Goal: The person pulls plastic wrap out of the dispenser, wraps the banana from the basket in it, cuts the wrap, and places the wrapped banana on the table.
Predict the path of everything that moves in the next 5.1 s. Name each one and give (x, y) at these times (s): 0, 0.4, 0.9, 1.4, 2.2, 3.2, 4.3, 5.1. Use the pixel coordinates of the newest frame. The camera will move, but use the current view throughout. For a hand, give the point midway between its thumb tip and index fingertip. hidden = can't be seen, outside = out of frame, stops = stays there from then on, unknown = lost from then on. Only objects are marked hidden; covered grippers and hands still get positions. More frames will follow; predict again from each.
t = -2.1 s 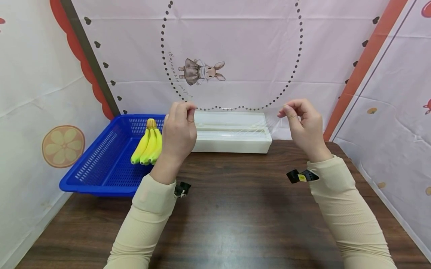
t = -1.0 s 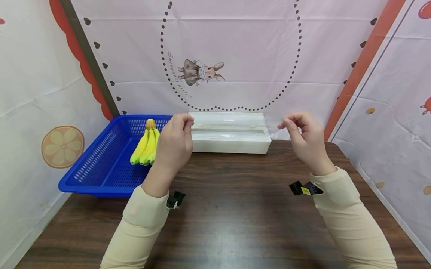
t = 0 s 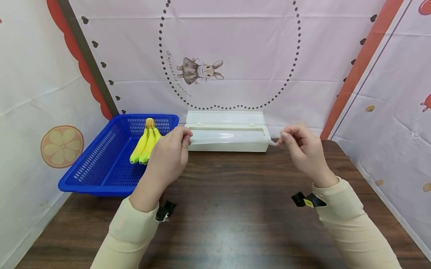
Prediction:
clear plastic wrap sheet: (230, 139) (230, 144) (230, 153) (229, 158) (228, 166) (227, 171) (227, 174) (226, 176)
left hand: (187, 136) (187, 144) (188, 157) (188, 168) (188, 189) (191, 201) (190, 211) (190, 215)
right hand: (280, 135) (278, 143) (275, 154) (273, 166) (268, 182) (262, 193) (257, 204) (257, 210)

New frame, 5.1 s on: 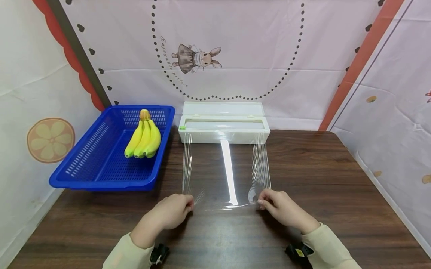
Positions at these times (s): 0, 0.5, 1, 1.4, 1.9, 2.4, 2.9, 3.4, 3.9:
left hand: (189, 211) (188, 214) (187, 217) (187, 221) (190, 225) (190, 225) (191, 225) (192, 222) (193, 218)
right hand: (257, 205) (256, 209) (256, 213) (255, 214) (257, 217) (256, 217) (258, 221) stops

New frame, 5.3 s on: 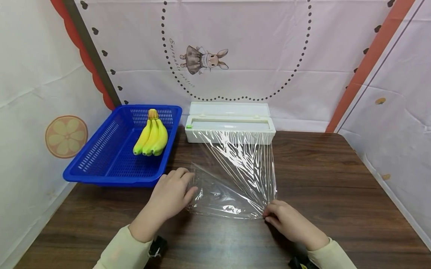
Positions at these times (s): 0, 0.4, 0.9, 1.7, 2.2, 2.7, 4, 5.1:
left hand: (192, 183) (189, 173) (186, 160) (178, 147) (174, 140) (169, 131) (158, 116) (154, 111)

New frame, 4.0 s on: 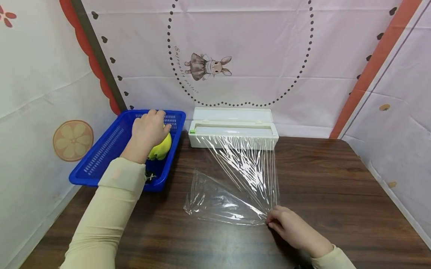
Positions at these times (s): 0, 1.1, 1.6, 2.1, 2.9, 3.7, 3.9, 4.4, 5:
left hand: (163, 120) (159, 116) (159, 116) (158, 115) (156, 120) (153, 123) (155, 125) (155, 120) (150, 121)

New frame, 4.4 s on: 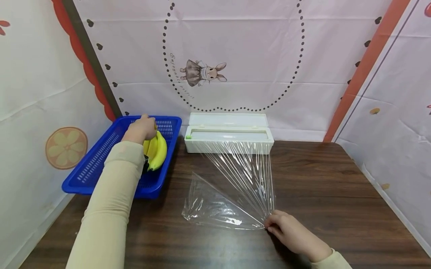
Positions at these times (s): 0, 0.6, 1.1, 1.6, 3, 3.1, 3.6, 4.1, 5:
bunch of yellow bananas: (154, 148) (151, 152) (150, 154) (149, 156) (149, 158) (149, 158) (150, 156) (150, 154) (150, 149)
left hand: (151, 126) (146, 126) (145, 129) (144, 131) (143, 137) (143, 137) (142, 135) (142, 131) (147, 123)

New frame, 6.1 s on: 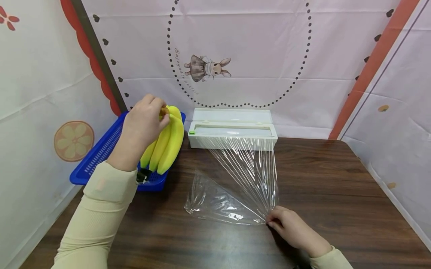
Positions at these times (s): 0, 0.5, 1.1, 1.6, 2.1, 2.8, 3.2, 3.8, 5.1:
bunch of yellow bananas: (165, 140) (177, 141) (192, 145) (202, 148) (211, 153) (221, 161) (223, 165) (224, 168) (231, 164)
left hand: (162, 110) (177, 112) (194, 119) (204, 122) (214, 129) (226, 141) (230, 148) (239, 154) (264, 163)

